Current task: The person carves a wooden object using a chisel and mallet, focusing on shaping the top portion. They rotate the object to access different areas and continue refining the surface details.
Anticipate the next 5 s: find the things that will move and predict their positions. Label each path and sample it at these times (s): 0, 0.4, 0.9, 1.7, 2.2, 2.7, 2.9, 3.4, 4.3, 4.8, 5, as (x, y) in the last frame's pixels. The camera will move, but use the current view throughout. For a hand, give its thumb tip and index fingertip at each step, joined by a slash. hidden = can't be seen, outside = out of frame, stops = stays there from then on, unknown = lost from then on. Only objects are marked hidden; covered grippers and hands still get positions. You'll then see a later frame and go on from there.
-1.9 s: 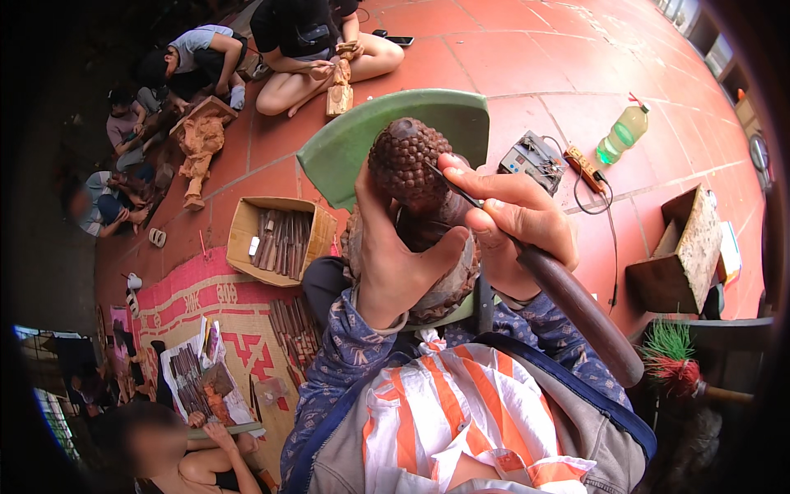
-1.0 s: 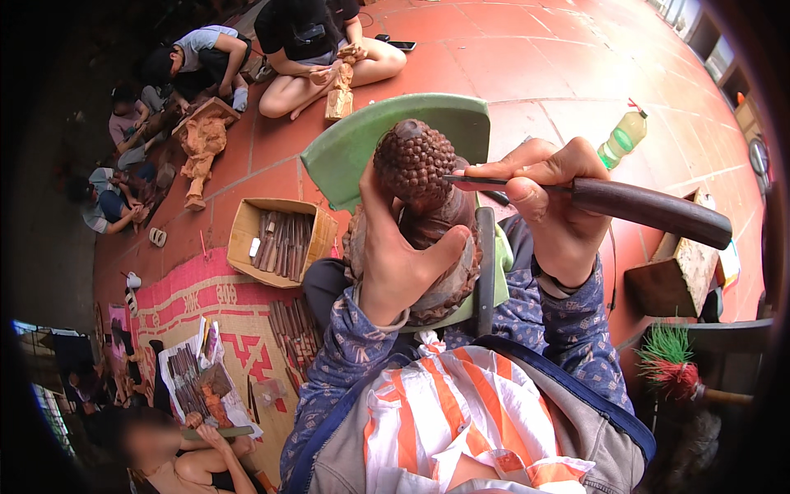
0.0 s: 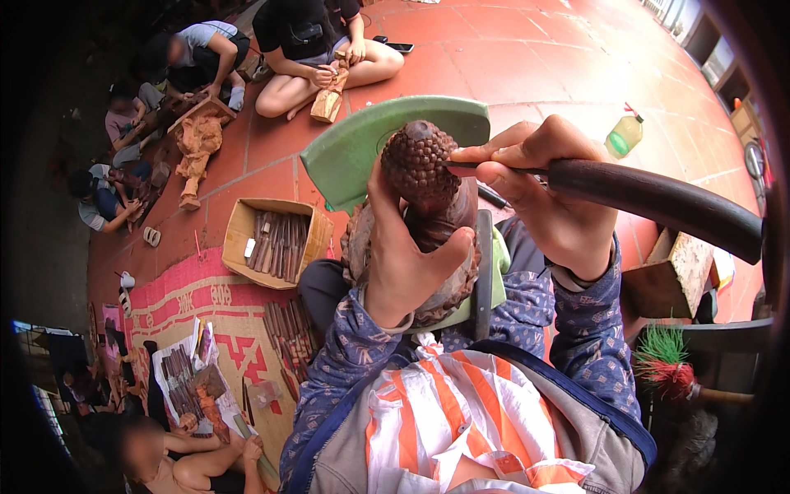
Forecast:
wood-handled carving chisel: (586, 179) (585, 175) (575, 230) (593, 230) (571, 238) (612, 241) (591, 141) (581, 109) (604, 193) (579, 229) (563, 251)
dark wooden Buddha statue: (426, 219) (425, 219) (425, 219) (426, 219) (426, 218) (428, 218) (429, 219) (429, 219) (432, 218) (430, 223) (446, 213)
left hand: (463, 231)/(391, 146) (462, 229)/(390, 145) (462, 232)/(392, 147) (465, 233)/(396, 147) (461, 232)/(394, 148) (465, 235)/(399, 150) (464, 232)/(395, 144) (466, 234)/(395, 145) (468, 233)/(396, 145) (459, 237)/(379, 151) (445, 250)/(398, 201)
right hand: (479, 175)/(510, 172) (484, 176)/(512, 175) (482, 201)/(513, 195) (501, 224)/(527, 215) (473, 208)/(509, 197) (510, 238)/(544, 222) (504, 158)/(518, 156) (497, 131)/(500, 137) (525, 179)/(550, 166) (500, 216)/(528, 206) (484, 247)/(514, 234)

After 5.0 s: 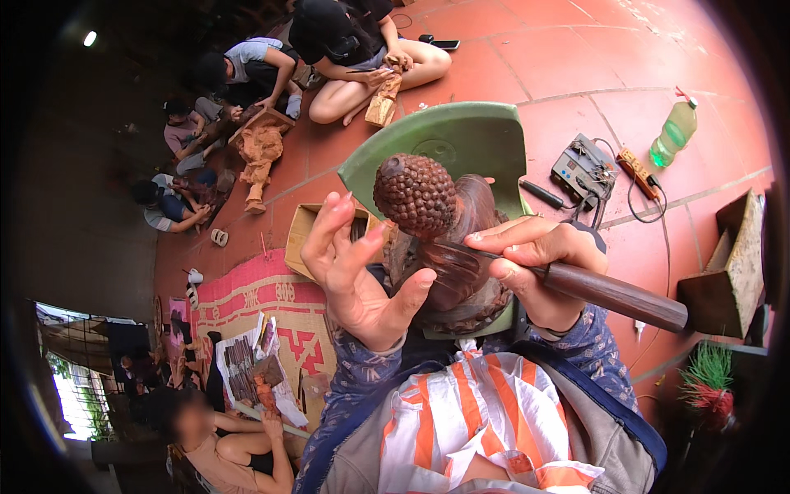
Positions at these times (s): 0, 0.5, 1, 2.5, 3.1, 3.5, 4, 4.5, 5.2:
wood-handled carving chisel: (568, 279) (549, 306) (530, 342) (526, 344) (471, 360) (465, 354) (470, 355) (515, 356) (495, 342)
left hand: (445, 275)/(389, 232) (428, 272)/(396, 259) (458, 260)/(383, 124) (452, 261)/(401, 141) (449, 267)/(413, 137) (448, 262)/(414, 137) (453, 263)/(413, 138) (461, 272)/(411, 139) (454, 251)/(410, 141)
right hand: (480, 273)/(511, 261) (520, 336)/(497, 298) (465, 349)/(484, 314) (455, 346)/(480, 311) (423, 335)/(457, 318) (420, 330)/(451, 307) (420, 329)/(451, 309) (461, 345)/(474, 316) (441, 329)/(467, 307)

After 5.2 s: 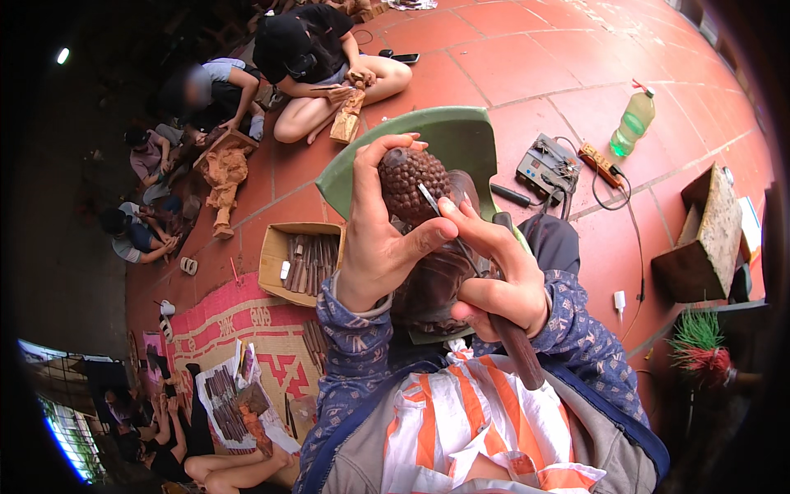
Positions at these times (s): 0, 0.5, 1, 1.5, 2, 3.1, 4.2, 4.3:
wood-handled carving chisel: (500, 320) (506, 328) (551, 307) (533, 299) (497, 306) (543, 282) (535, 286) (527, 300)
left hand: (456, 233)/(401, 137) (451, 225)/(398, 139) (468, 249)/(396, 140) (468, 233)/(395, 139) (458, 235)/(391, 142) (459, 225)/(390, 142) (465, 244)/(392, 144) (457, 244)/(389, 142)
right hand: (446, 315)/(468, 290) (444, 318)/(469, 295) (521, 319)/(498, 283) (479, 305)/(483, 284) (459, 316)/(458, 283) (513, 289)/(499, 278) (490, 300)/(487, 269) (481, 316)/(475, 285)

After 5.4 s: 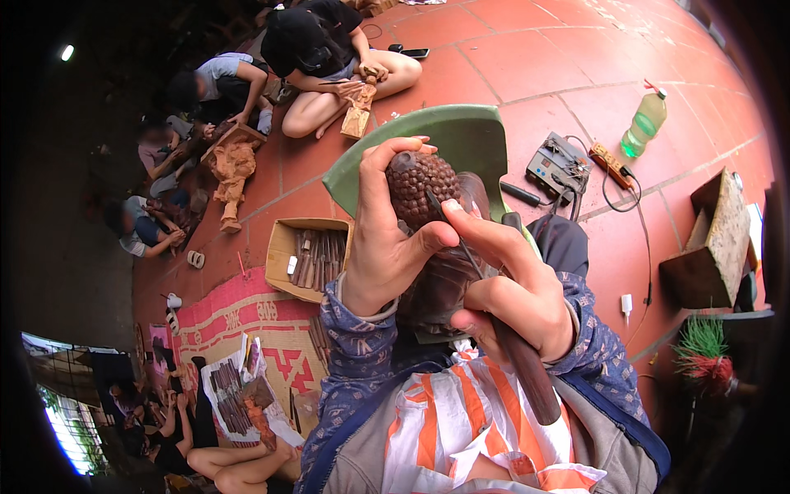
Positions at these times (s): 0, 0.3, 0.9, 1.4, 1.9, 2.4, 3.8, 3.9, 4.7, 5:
wood-handled carving chisel: (506, 333) (514, 327) (590, 266) (574, 221) (572, 219) (571, 221) (573, 215) (574, 221) (583, 194) (583, 203)
dark wooden Buddha statue: (431, 217) (431, 216) (442, 219) (456, 238) (460, 236) (458, 236) (440, 215) stops
left hand: (460, 243)/(407, 139) (463, 240)/(408, 140) (487, 245)/(407, 141) (478, 223)/(405, 143) (475, 200)/(408, 142) (471, 202)/(404, 147) (489, 217)/(406, 149) stops
right hand: (446, 317)/(478, 299) (451, 322)/(483, 298) (564, 306)/(542, 267) (546, 238)/(531, 240) (548, 242)/(543, 238) (543, 255)/(532, 229) (533, 263)/(515, 226) (532, 265)/(514, 226) (545, 226)/(542, 220) (541, 248)/(543, 221)

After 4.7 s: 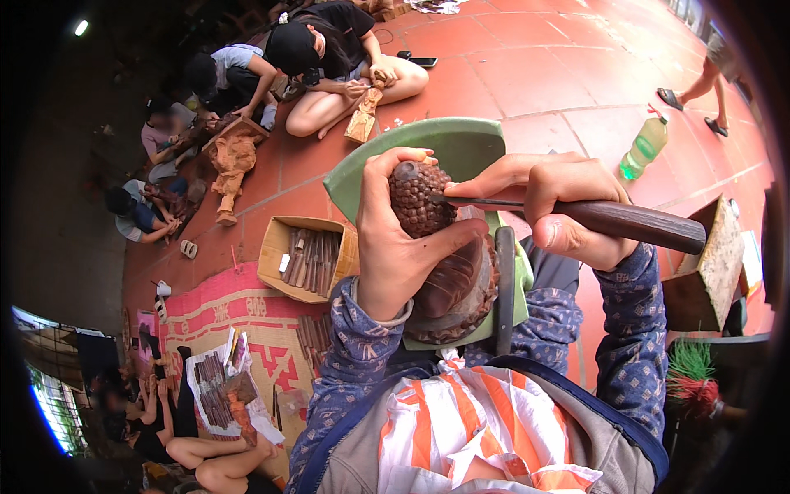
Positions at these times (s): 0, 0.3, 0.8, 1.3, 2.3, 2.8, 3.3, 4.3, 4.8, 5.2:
wood-handled carving chisel: (578, 214) (578, 222) (645, 209) (568, 264) (566, 214) (557, 225) (566, 202) (566, 208) (567, 169) (564, 229)
dark wooden Buddha statue: (441, 222) (441, 225) (446, 221) (452, 243) (447, 237) (437, 232) stops
left hand: (486, 223)/(420, 156) (489, 226)/(421, 159) (485, 227)/(415, 152) (457, 274)/(366, 197) (473, 255)/(343, 166) (465, 229)/(385, 160) (464, 226)/(385, 158) stops
right hand: (539, 241)/(537, 236) (534, 262)/(538, 237) (639, 198)/(591, 190) (588, 274)/(545, 252) (508, 208)/(527, 205) (489, 215)/(515, 212) (479, 201)/(513, 202) (482, 200)/(504, 201) (502, 181)/(516, 182) (483, 218)/(507, 208)

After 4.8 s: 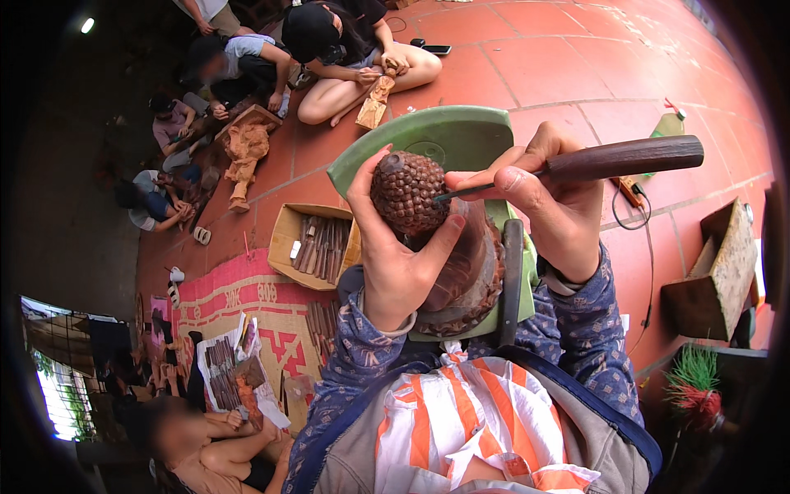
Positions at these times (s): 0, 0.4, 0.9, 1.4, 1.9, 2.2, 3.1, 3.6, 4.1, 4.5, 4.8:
wood-handled carving chisel: (570, 165) (564, 230) (530, 279) (527, 276) (564, 293) (556, 305) (523, 320) (519, 327) (509, 336) (498, 333) (514, 318)
left hand: (459, 217)/(385, 152) (458, 219)/(386, 151) (459, 220)/(385, 152) (463, 218)/(381, 151) (448, 283)/(406, 258) (440, 281)/(423, 281) (471, 253)/(401, 134) (465, 249)/(401, 140) (461, 249)/(401, 141) (462, 242)/(399, 143) (471, 248)/(402, 143)
right hand: (499, 176)/(515, 177) (477, 216)/(503, 205) (457, 244)/(490, 230) (447, 224)/(475, 222) (488, 280)/(509, 267) (482, 308)/(496, 288) (466, 332)/(490, 294) (462, 326)/(490, 294) (453, 322)/(483, 293) (440, 319)/(471, 290) (458, 326)/(488, 294)

